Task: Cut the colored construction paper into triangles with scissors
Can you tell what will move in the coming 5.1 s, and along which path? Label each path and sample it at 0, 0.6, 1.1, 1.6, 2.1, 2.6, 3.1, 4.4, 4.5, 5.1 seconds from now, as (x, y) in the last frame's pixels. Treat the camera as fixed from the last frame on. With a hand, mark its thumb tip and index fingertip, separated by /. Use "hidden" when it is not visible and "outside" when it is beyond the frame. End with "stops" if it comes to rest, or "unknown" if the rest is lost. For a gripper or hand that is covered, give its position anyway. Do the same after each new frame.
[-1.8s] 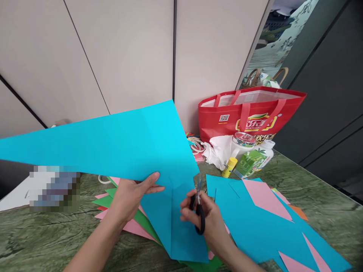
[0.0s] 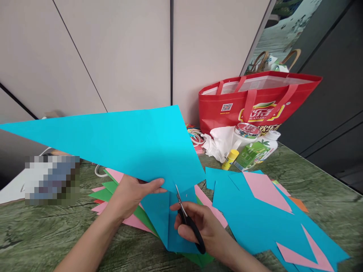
long pointed blue paper sheet: (137, 145) (138, 146) (138, 146) (138, 146) (142, 148) (143, 149) (143, 150) (151, 154) stops
left hand: (164, 178)/(162, 173) (166, 177)/(163, 172) (165, 179)/(162, 170) (164, 180)/(159, 177) (168, 183)/(166, 181) (170, 187)/(169, 187) (168, 187)/(167, 191) (172, 192)/(174, 195) (173, 192)/(174, 198) (173, 191)/(174, 198)
right hand: (177, 229)/(171, 212) (177, 225)/(173, 215) (177, 222)/(172, 216) (179, 222)/(173, 215) (175, 227)/(172, 210) (176, 226)/(173, 213) (177, 220)/(175, 215) (179, 220)/(181, 208) (179, 219)/(183, 212) (178, 222)/(186, 216)

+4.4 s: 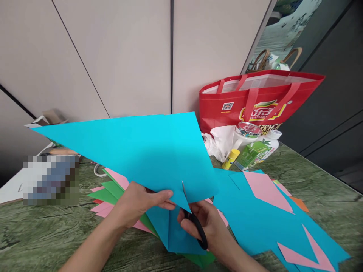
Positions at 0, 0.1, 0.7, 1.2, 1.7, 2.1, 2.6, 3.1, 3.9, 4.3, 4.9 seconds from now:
long pointed blue paper sheet: (150, 153) (150, 153) (150, 153) (152, 154) (162, 163) stops
left hand: (172, 192)/(174, 195) (173, 192)/(174, 198) (173, 192)/(174, 199) (171, 188)/(175, 187) (170, 182)/(174, 173) (171, 181)/(174, 175) (171, 182)/(173, 175) (171, 182)/(174, 174) (169, 179)/(159, 157) (170, 179)/(158, 155) (169, 179)/(162, 158)
right hand: (179, 221)/(181, 209) (179, 220)/(183, 212) (178, 222)/(186, 217) (176, 223)/(186, 218) (180, 222)/(181, 203) (179, 220)/(181, 209) (179, 215)/(180, 211) (183, 213)/(182, 210) (180, 218)/(184, 211) (179, 217)/(186, 214) (177, 221)/(188, 224)

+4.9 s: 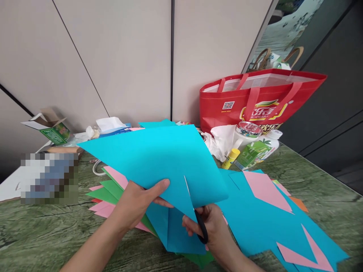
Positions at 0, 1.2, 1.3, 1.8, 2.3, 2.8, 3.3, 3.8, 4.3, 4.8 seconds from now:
black-handled scissors: (197, 215) (199, 216) (200, 215) (201, 215) (200, 215) (200, 215) (200, 214) (201, 212) (203, 213) (204, 214)
left hand: (169, 179)/(162, 157) (167, 177)/(159, 156) (170, 179)/(161, 157) (169, 179)/(161, 159) (172, 179)/(161, 161) (172, 179)/(161, 161) (172, 179)/(162, 162) (164, 173)/(156, 154) (165, 177)/(159, 163) (167, 178)/(160, 163)
right hand: (176, 221)/(188, 224) (182, 217)/(179, 203) (182, 219)/(180, 201) (185, 212)/(181, 202) (183, 218)/(180, 204) (186, 208)/(179, 203) (190, 207)/(176, 201) (187, 212)/(178, 200) (185, 215)/(184, 197) (188, 211)/(185, 198)

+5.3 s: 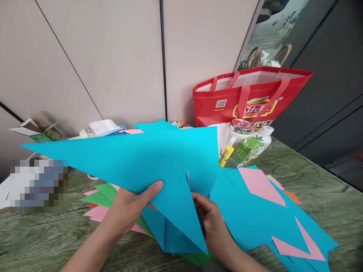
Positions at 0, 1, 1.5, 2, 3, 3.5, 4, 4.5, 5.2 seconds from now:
black-handled scissors: (198, 212) (198, 203) (198, 205) (198, 205) (199, 195) (198, 194) (199, 194) (199, 195) (200, 184)
long pointed blue paper sheet: (153, 167) (159, 175) (159, 175) (158, 175) (161, 181) (162, 181) (162, 180) (162, 180) (166, 186)
left hand: (160, 179)/(153, 162) (166, 183)/(156, 163) (166, 184)/(156, 162) (166, 184)/(160, 165) (157, 185)/(151, 161) (157, 184)/(151, 159) (158, 183)/(151, 159) (158, 184)/(151, 159) (163, 187)/(158, 167)
right hand: (180, 211)/(179, 202) (181, 213)/(181, 192) (185, 208)/(181, 194) (184, 206)/(181, 195) (184, 204)/(183, 191) (185, 205)/(183, 191) (184, 203)/(183, 193) (184, 203)/(183, 195) (185, 200)/(187, 188)

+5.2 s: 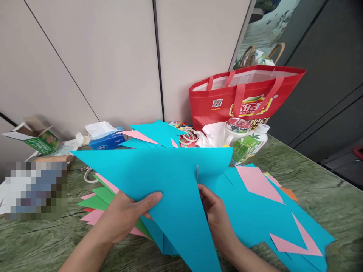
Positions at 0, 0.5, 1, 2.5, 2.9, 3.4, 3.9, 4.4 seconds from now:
black-handled scissors: (199, 185) (199, 185) (199, 186) (200, 180) (201, 180) stops
long pointed blue paper sheet: (164, 187) (164, 187) (164, 187) (167, 190) (166, 190) (171, 193) stops
left hand: (161, 190)/(156, 169) (158, 191)/(154, 168) (159, 191)/(153, 166) (152, 188)/(146, 165) (153, 188)/(148, 166) (160, 190)/(160, 172) stops
right hand: (184, 201)/(185, 189) (185, 201)/(186, 192) (188, 199)/(185, 190) (187, 199)/(190, 190) (187, 199)/(190, 190) (188, 195)/(189, 184) stops

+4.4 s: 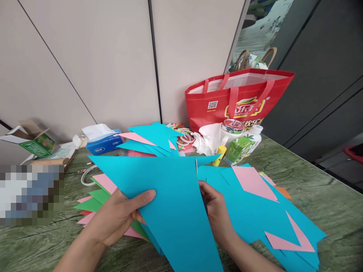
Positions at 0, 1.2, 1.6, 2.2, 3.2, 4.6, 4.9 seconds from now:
black-handled scissors: (198, 179) (192, 193) (184, 195) (183, 199) (260, 235) (206, 192) (195, 194)
long pointed blue paper sheet: (168, 195) (134, 170) (148, 136) (153, 140) (153, 140) hidden hidden
blue paper strip: hidden (179, 169) (179, 169) (179, 169) (228, 213) hidden hidden
creased blue paper sheet: (157, 243) (157, 243) (157, 243) (155, 213) (152, 222) (145, 185) (138, 178)
left hand: (156, 191)/(155, 172) (129, 170)/(127, 159) (133, 127)/(134, 132) (131, 174)/(128, 170) (121, 174)/(119, 170) (163, 210)/(143, 226) (148, 196)/(148, 201)
right hand: (186, 195)/(187, 187) (183, 195)/(185, 183) (187, 201)/(182, 191) (193, 208)/(180, 198) (273, 222)/(271, 230) (191, 190)/(200, 187) (183, 195)/(191, 190)

